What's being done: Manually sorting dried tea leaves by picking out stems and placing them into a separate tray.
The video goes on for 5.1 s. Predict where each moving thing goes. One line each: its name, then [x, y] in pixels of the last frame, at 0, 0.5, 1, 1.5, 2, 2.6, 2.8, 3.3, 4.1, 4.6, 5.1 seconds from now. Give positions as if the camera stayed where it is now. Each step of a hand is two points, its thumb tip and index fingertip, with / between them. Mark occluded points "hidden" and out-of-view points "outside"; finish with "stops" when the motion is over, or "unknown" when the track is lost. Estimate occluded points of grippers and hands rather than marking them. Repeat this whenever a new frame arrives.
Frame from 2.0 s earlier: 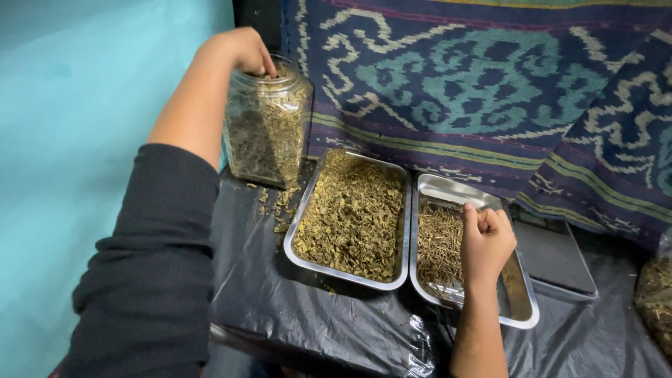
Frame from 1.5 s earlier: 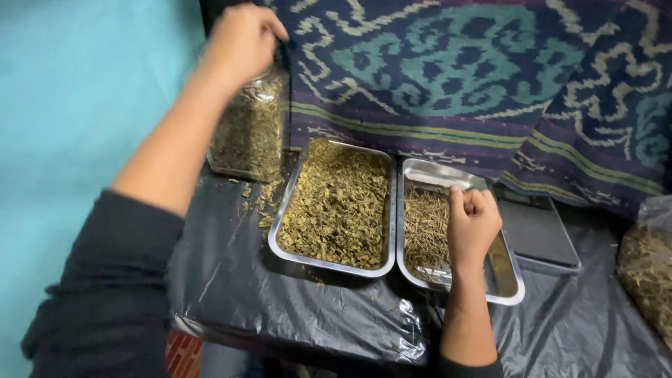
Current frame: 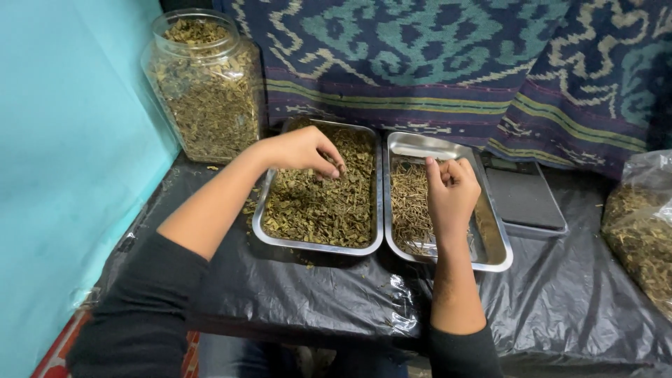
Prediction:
handful of dried tea leaves: [334, 166] [311, 123] [202, 35] hidden hidden hidden hidden hidden hidden hidden hidden
left hand: [338, 176]/[344, 171] [317, 135]/[326, 122] [187, 32]/[207, 28] [217, 28]/[198, 40] [220, 12]/[186, 38] outside/[231, 11] outside [309, 222]/[320, 193] [322, 175]/[336, 158] [316, 182]/[333, 169] [326, 174]/[338, 172]
right hand: [431, 161]/[437, 181] [428, 161]/[434, 182] [427, 161]/[435, 190] [428, 164]/[435, 193] [427, 165]/[434, 194] [430, 163]/[437, 193] [434, 162]/[443, 194] [428, 164]/[432, 186] stops

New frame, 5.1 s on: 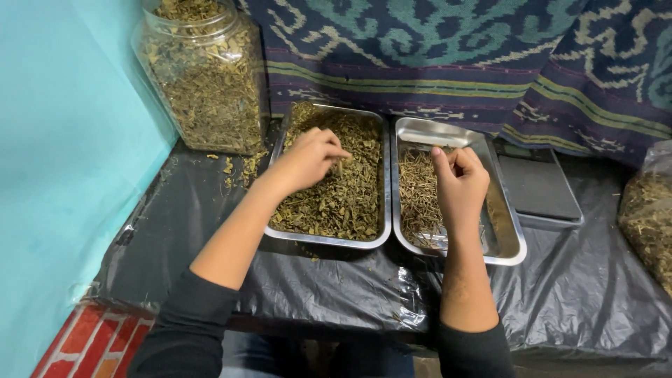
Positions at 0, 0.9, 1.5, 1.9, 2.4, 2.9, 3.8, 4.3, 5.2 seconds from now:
handful of dried tea leaves: hidden [349, 176] [352, 139] [362, 145] [362, 144] [368, 151] [370, 152] [364, 147] [362, 143]
left hand: [331, 163]/[343, 160] [342, 184]/[349, 177] [363, 160]/[364, 139] [370, 167]/[372, 146] [370, 166]/[372, 146] [373, 166]/[380, 156] [376, 168]/[382, 157] [372, 163]/[377, 147] [370, 160]/[374, 145]
right hand: [436, 152]/[440, 173] [432, 152]/[436, 172] [433, 152]/[435, 171] [370, 172]/[375, 171] [375, 180]/[375, 181] [350, 184]/[346, 167] [415, 153]/[409, 157] [388, 169]/[392, 175] [370, 178]/[375, 174]

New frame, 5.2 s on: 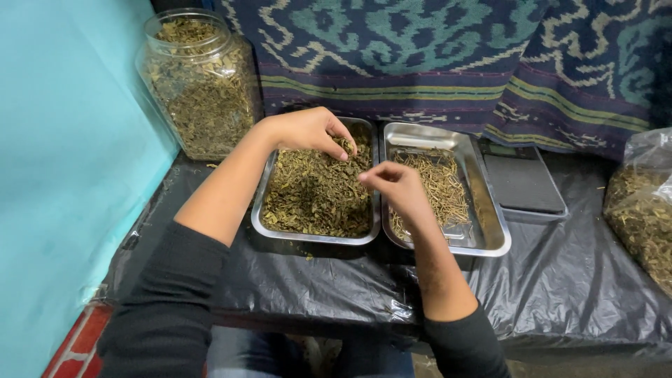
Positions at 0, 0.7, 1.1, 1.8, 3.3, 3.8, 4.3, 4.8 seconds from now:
handful of dried tea leaves: [345, 147] [229, 18] hidden hidden hidden hidden hidden hidden
handful of dried tea leaves: hidden hidden hidden hidden hidden hidden [348, 158] [331, 142]
left hand: [352, 162]/[358, 148] [240, 31]/[249, 21] [178, 5]/[188, 1] [181, 10]/[195, 9] [318, 193]/[327, 171] [318, 183]/[330, 179] [347, 162]/[355, 156] [344, 150]/[344, 142]
right hand: [355, 179]/[360, 176] [402, 174]/[410, 168] [399, 173]/[407, 167] [400, 174]/[407, 167] [425, 163]/[427, 158] [422, 164]/[423, 158] stops

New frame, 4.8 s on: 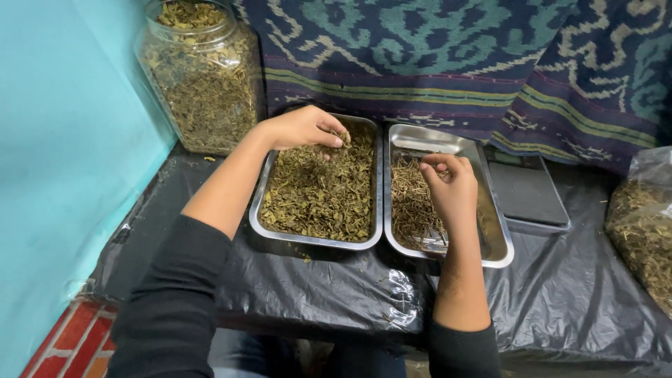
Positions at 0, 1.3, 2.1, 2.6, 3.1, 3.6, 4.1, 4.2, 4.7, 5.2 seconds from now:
handful of dried tea leaves: [336, 141] [193, 7] hidden hidden hidden hidden hidden hidden hidden hidden
left hand: [349, 149]/[349, 141] outside [205, 7]/[204, 7] outside [209, 9]/[218, 21] outside [393, 151]/[412, 142] [348, 141]/[362, 135] [319, 181]/[322, 174] [335, 193]/[342, 188]
right hand: [424, 169]/[426, 160] [418, 168]/[416, 163] [418, 167]/[416, 164] [418, 167]/[417, 164] [419, 167]/[415, 164] [429, 163]/[426, 156] [493, 156]/[498, 147] [469, 162]/[468, 154] [374, 190]/[371, 180] [378, 186]/[373, 181]

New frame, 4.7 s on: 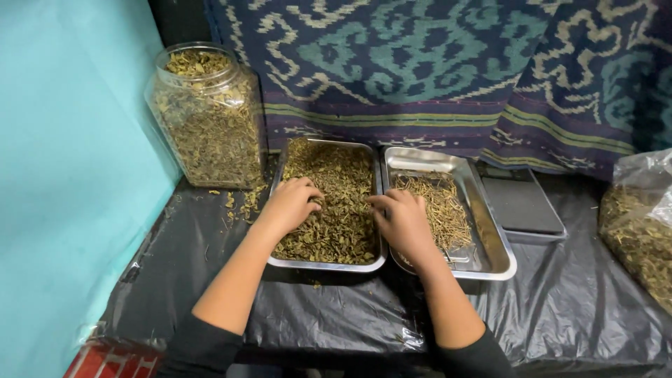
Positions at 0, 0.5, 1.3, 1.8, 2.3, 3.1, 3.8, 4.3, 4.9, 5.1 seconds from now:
left hand: [318, 208]/[320, 201] [335, 219]/[341, 213] [332, 220]/[334, 217] [335, 211]/[334, 211] [331, 210]/[327, 211] [327, 210]/[332, 207] [331, 212]/[328, 214] [333, 234]/[332, 234] [329, 204]/[328, 202] [317, 192]/[323, 191]
right hand: [372, 213]/[368, 203] [376, 209]/[370, 205] [348, 222]/[350, 218] [385, 194]/[383, 193] [371, 210]/[370, 206] [361, 215]/[364, 213] [361, 211]/[362, 204] [361, 250]/[363, 237] [366, 212]/[361, 205] [339, 249]/[337, 234]

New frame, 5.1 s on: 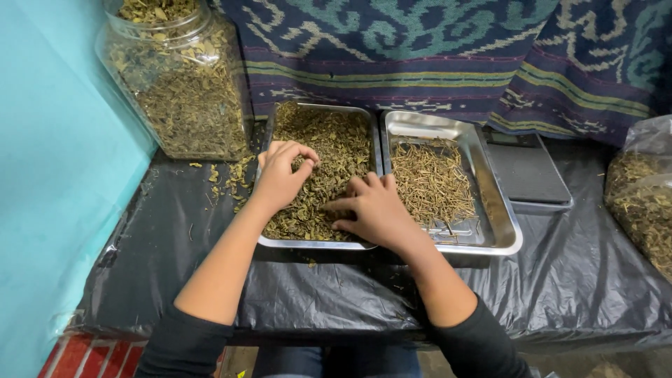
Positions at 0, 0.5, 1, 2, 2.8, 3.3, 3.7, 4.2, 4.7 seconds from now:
left hand: [311, 164]/[318, 163] [321, 194]/[323, 188] [318, 191]/[317, 185] [331, 227]/[335, 209] [318, 194]/[323, 184] [312, 175]/[319, 170] [324, 227]/[328, 220] [317, 212]/[326, 212] [327, 204]/[323, 205]
right hand: [336, 226]/[334, 209] [357, 187]/[352, 179] [357, 183]/[354, 175] [431, 165]/[436, 158] [410, 162]/[413, 152] [408, 161]/[409, 153] stops

